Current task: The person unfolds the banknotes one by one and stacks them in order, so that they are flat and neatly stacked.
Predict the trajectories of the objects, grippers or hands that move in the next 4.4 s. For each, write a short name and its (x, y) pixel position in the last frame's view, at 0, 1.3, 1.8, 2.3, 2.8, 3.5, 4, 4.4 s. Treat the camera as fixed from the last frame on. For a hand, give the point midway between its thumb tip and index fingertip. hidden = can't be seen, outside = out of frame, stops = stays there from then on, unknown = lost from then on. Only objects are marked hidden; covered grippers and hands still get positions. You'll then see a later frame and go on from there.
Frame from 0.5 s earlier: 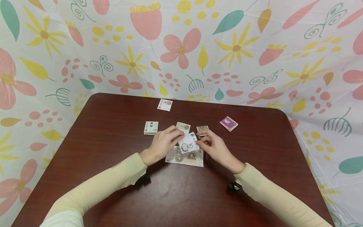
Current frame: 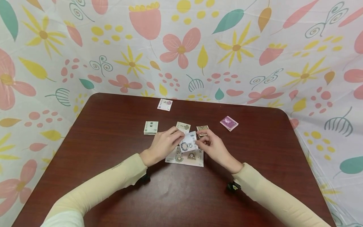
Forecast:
blue 10 banknote: (189, 142) (189, 135) (187, 141) (185, 153) (185, 155) stops
left hand: (190, 138) (180, 130) (175, 139) (176, 152) (177, 153) (177, 155) (177, 155) (178, 152)
right hand: (202, 138) (210, 139) (211, 143) (207, 154) (206, 156) stops

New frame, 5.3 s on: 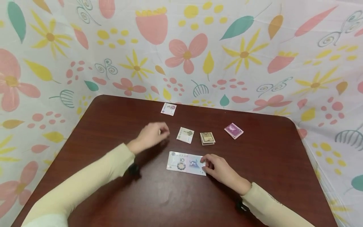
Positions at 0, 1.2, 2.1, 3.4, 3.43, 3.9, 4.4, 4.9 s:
light purple 5 banknote: (168, 109) (169, 109) (168, 112) (181, 132) (182, 134) (191, 154) stops
left hand: (175, 134) (169, 113) (166, 109) (180, 125) (181, 127) (190, 143) (185, 145) (180, 144)
right hand: (208, 165) (208, 165) (209, 165) (211, 161) (211, 160) (207, 155) (210, 155) (213, 156)

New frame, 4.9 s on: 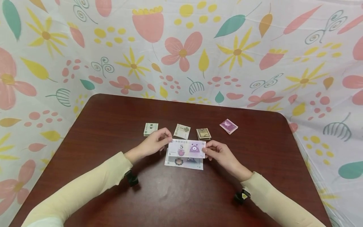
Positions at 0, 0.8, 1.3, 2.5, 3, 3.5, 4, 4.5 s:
light purple 5 banknote: (187, 149) (183, 153) (183, 156) stops
left hand: (177, 140) (176, 147) (177, 153) (177, 154) (177, 155) (177, 155) (166, 144) (149, 132)
right hand: (210, 151) (208, 154) (205, 159) stops

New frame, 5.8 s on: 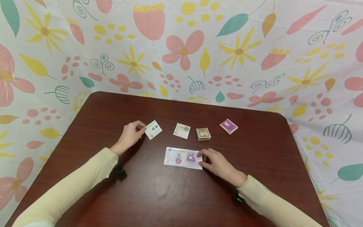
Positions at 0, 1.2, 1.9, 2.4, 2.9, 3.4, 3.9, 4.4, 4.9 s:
pale green 2 banknote: (153, 130) (172, 141) (183, 158) (184, 155) (186, 152) (185, 152) (184, 158) stops
left hand: (151, 128) (171, 135) (183, 149) (178, 146) (177, 143) (177, 150) (176, 154) stops
right hand: (204, 160) (203, 153) (198, 152) (205, 152) (210, 149) (206, 152) (204, 160) stops

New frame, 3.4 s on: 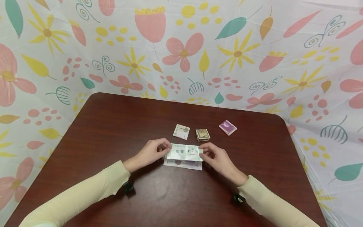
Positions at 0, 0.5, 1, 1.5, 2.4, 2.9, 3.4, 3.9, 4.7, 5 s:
left hand: (177, 150) (176, 155) (176, 154) (176, 154) (176, 155) (176, 154) (176, 137) (180, 135) (178, 130) (177, 129)
right hand: (205, 152) (203, 160) stops

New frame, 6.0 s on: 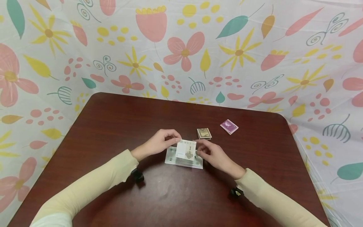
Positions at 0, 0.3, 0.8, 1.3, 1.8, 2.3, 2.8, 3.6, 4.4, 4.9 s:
cream 1 banknote: (186, 150) (187, 154) (187, 151) (186, 150) (186, 152) (185, 153) (185, 153) (184, 157) stops
left hand: (186, 141) (187, 144) (181, 141) (177, 138) (176, 145) (181, 148) (179, 150) (178, 153) stops
right hand: (201, 148) (200, 149) (206, 152) (208, 149) (207, 151) (204, 153) (204, 156) (203, 159) stops

